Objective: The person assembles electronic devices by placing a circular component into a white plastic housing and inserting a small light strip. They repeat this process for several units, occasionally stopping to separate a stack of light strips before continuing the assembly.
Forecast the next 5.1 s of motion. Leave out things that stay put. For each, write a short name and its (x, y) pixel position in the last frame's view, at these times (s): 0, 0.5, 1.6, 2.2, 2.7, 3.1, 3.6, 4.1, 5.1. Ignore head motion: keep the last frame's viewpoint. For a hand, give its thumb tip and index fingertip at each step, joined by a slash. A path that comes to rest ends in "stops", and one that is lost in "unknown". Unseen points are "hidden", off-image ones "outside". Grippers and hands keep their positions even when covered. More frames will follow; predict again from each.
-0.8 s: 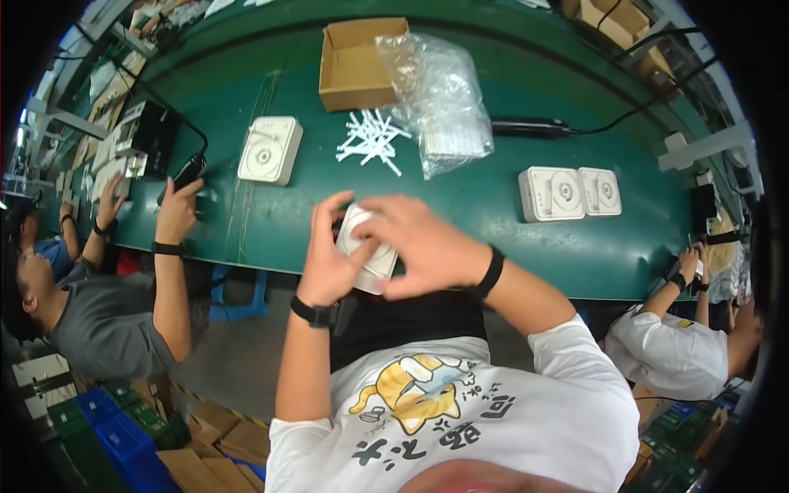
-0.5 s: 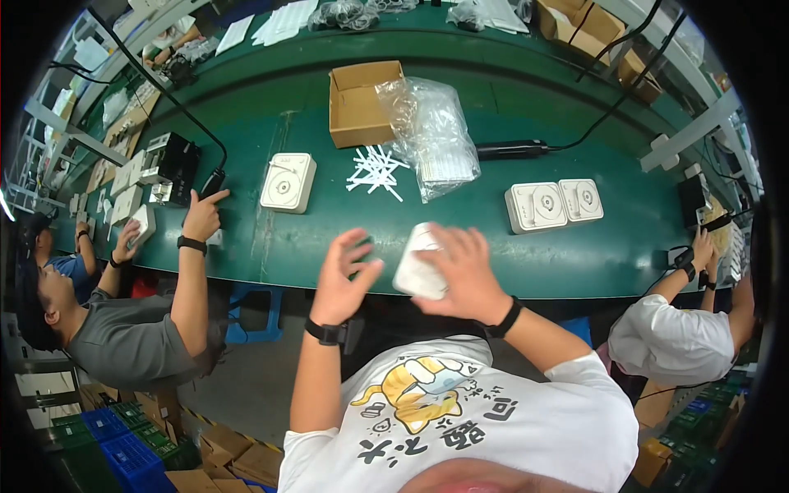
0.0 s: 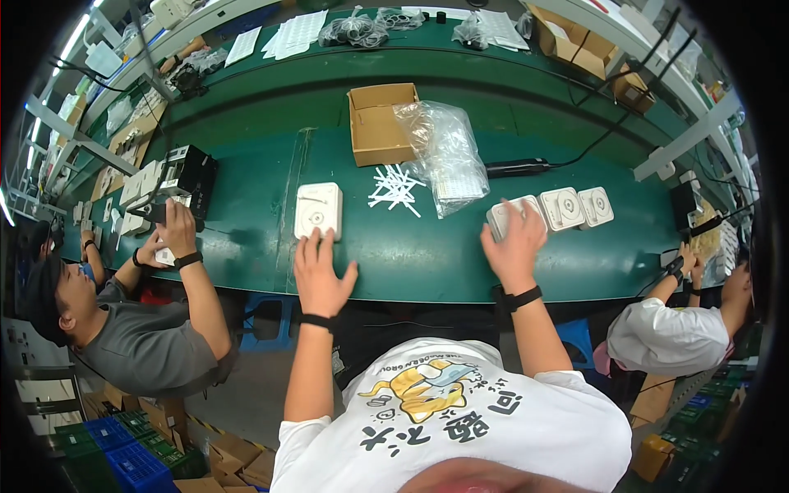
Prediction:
white square plastic housing: (318, 211) (351, 235) (367, 241) (374, 240) (370, 238) (373, 241) (367, 244) stops
thin white light strip: hidden hidden hidden hidden hidden hidden (411, 236) (395, 228) (394, 227)
left hand: (349, 266)/(328, 233) (358, 269)/(334, 241) (374, 246)/(372, 239) (373, 241)/(370, 239) (372, 243)/(366, 238) (377, 243)/(373, 241) (378, 245)/(372, 240) (384, 241)/(381, 233) (386, 240)/(382, 237)
right hand: (484, 228)/(504, 207) (375, 185)/(379, 179) (395, 271)/(397, 265) (395, 270)/(396, 264) (395, 267)/(396, 263) (396, 269)/(396, 264) (399, 241)/(397, 234) (392, 232)/(393, 225) (388, 232)/(392, 230)

